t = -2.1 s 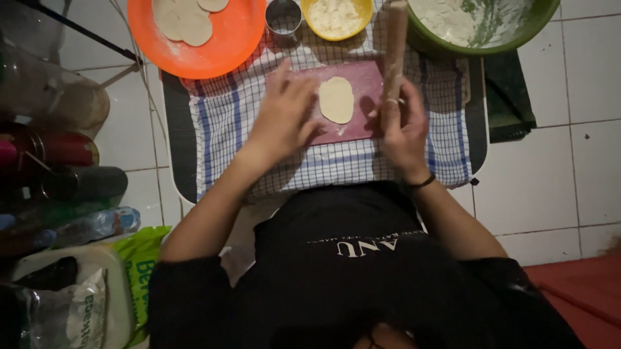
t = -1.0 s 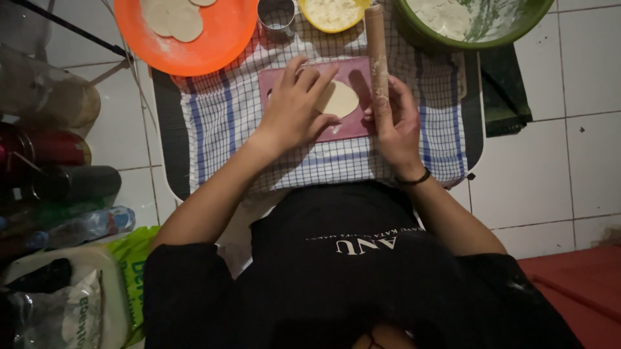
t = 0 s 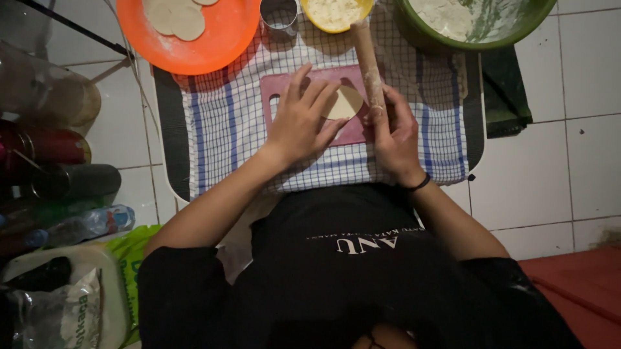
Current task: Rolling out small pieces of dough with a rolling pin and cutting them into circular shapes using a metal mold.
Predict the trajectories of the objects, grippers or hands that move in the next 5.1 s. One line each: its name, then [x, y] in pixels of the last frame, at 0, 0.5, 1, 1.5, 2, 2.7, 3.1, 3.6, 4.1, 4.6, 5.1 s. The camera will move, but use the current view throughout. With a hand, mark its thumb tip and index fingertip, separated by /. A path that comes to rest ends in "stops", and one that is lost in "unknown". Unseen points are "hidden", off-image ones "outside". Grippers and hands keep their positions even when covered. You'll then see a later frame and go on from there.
wooden rolling pin: [373, 82] [372, 78] [363, 75] [334, 105] [336, 93] [338, 94] [336, 93] [336, 86] [339, 105] [334, 85] [337, 96]
left hand: [348, 119]/[340, 83] [348, 119]/[336, 76] [337, 112]/[330, 76] [326, 115]/[321, 84] [334, 98]/[315, 55] [338, 101]/[315, 56] [330, 100]/[314, 62] [330, 81]/[313, 52] [339, 127]/[322, 81] [329, 79]/[310, 38] [337, 107]/[322, 62]
right hand: [374, 107]/[378, 85] [374, 103]/[377, 81] [371, 100]/[367, 78] [356, 115]/[352, 96] [348, 89]/[364, 54] [343, 90]/[364, 45] [340, 88]/[360, 43] [339, 66]/[355, 19] [345, 109]/[363, 64] [341, 65]/[349, 19] [346, 90]/[358, 44]

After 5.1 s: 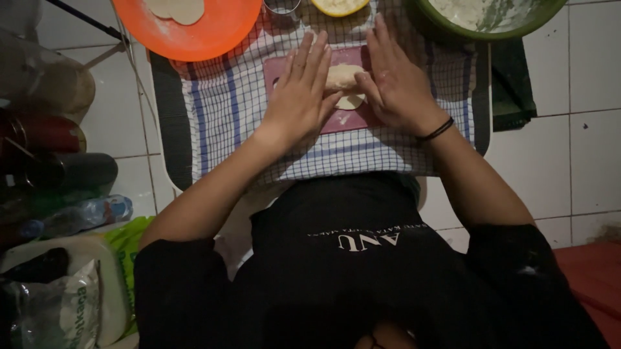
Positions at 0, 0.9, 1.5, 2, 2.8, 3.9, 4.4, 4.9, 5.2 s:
wooden rolling pin: [345, 81] [352, 101] [354, 104] [352, 105] [350, 108] [346, 85] [345, 122] [344, 99] [346, 98]
left hand: [345, 93]/[330, 45] [351, 129]/[334, 84] [351, 137]/[336, 91] [352, 138]/[335, 91] [350, 141]/[336, 92] [353, 96]/[330, 47] [326, 138]/[320, 117] [328, 110]/[323, 77] [334, 104]/[328, 62]
right hand: [355, 75]/[368, 26] [356, 114]/[375, 68] [354, 120]/[380, 71] [350, 120]/[376, 72] [352, 126]/[372, 75] [348, 87]/[368, 38] [369, 135]/[366, 107] [365, 113]/[367, 96] [359, 111]/[373, 76]

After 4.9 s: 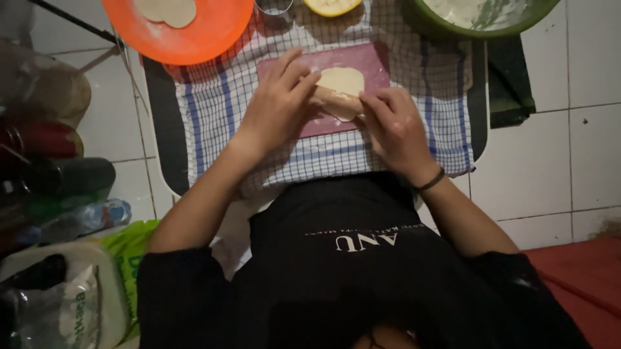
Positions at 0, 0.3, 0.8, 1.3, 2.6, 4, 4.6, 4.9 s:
wooden rolling pin: [339, 99] [340, 98] [337, 109] [332, 122] [397, 74] stops
flat piece of dough: [341, 87] [341, 87] [341, 87] [341, 87] [354, 92] [349, 100] stops
left hand: [323, 110]/[317, 77] [329, 104]/[322, 62] [321, 128]/[314, 91] [315, 133]/[308, 105] [353, 119]/[361, 87] [350, 124]/[330, 73] [353, 108]/[340, 89] [352, 87]/[336, 94]
right hand: [360, 113]/[362, 95] [355, 111]/[368, 76] [348, 133]/[366, 88] [353, 136]/[353, 118] [397, 98]/[412, 70] stops

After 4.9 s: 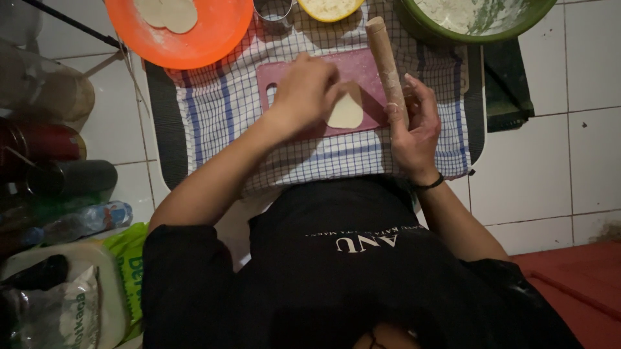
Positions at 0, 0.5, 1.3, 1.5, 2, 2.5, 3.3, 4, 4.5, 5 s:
wooden rolling pin: [390, 79] [369, 85] [331, 86] [332, 87] [332, 87] [334, 99] [330, 89] [334, 120] [338, 129] [404, 74]
flat piece of dough: [344, 108] [327, 86] [327, 86] [327, 86] [327, 86] [327, 86] [327, 86] [327, 86] [327, 86] [334, 89]
left hand: [349, 92]/[333, 99] [305, 62]/[305, 64] [317, 100]/[314, 66] [317, 101]/[315, 68] [319, 95]/[309, 59] [323, 122]/[307, 82] [321, 103]/[305, 61] [301, 144]/[301, 122] [295, 106]/[295, 85] [326, 106]/[321, 65]
right hand: [392, 104]/[406, 77] [378, 109]/[381, 89] [350, 96]/[345, 76] [348, 94]/[342, 77] [347, 79]/[359, 41] [345, 107]/[362, 60] [343, 85]/[357, 44] [368, 138]/[367, 109] [368, 134]/[367, 117] [411, 100]/[419, 80]

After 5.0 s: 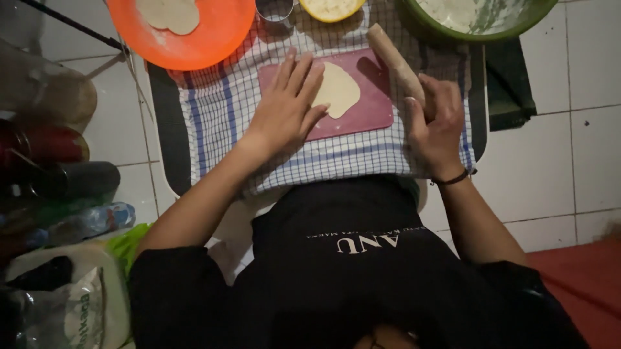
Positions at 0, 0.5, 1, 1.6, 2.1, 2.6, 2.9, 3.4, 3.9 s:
wooden rolling pin: [405, 75] [407, 53] stops
flat piece of dough: [335, 90] [335, 98] [337, 98] [333, 94] [331, 97] [334, 105] [336, 97] [327, 91] [332, 89]
left hand: [327, 107]/[322, 66] [334, 119]/[336, 65] [329, 121]/[345, 59] [328, 123]/[325, 62] [329, 123]/[325, 73] [339, 94]/[329, 93] [333, 84]/[327, 83] [319, 76]/[318, 70] [325, 70]/[327, 55]
right hand: [411, 100]/[419, 80] [417, 79]/[431, 61] [412, 87]/[418, 62] [351, 112]/[357, 92] [348, 109]/[353, 94] [345, 110]/[353, 85] [350, 105]/[359, 101] [344, 100]/[348, 90] [349, 102]/[351, 92]

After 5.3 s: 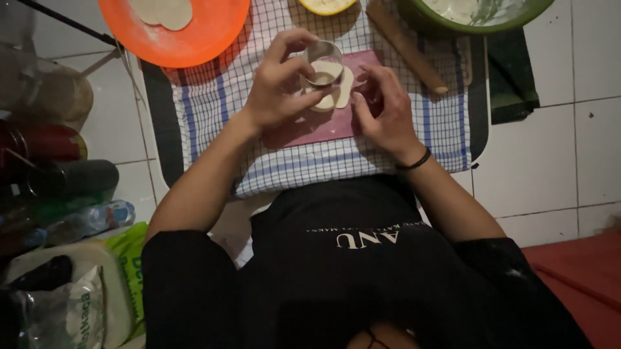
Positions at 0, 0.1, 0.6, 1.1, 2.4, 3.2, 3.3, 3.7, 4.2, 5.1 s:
round metal cutter ring: [322, 65] [325, 71] [326, 78] [323, 80] stops
left hand: [330, 85]/[313, 78] [331, 91]/[315, 83] [332, 98]/[313, 88] [320, 81]/[324, 51] [314, 82]/[325, 56] [315, 103]/[311, 36] [314, 101]/[311, 34] [317, 103]/[311, 33] [331, 107]/[320, 34] [324, 104]/[323, 35]
right hand: [355, 94]/[359, 67] [356, 93]/[359, 65] [355, 92]/[358, 65] [361, 82]/[362, 55] [309, 95]/[320, 61] [304, 95]/[301, 63] [305, 94]/[301, 63] [307, 97]/[299, 65] [314, 102]/[316, 47] [314, 95]/[319, 51]

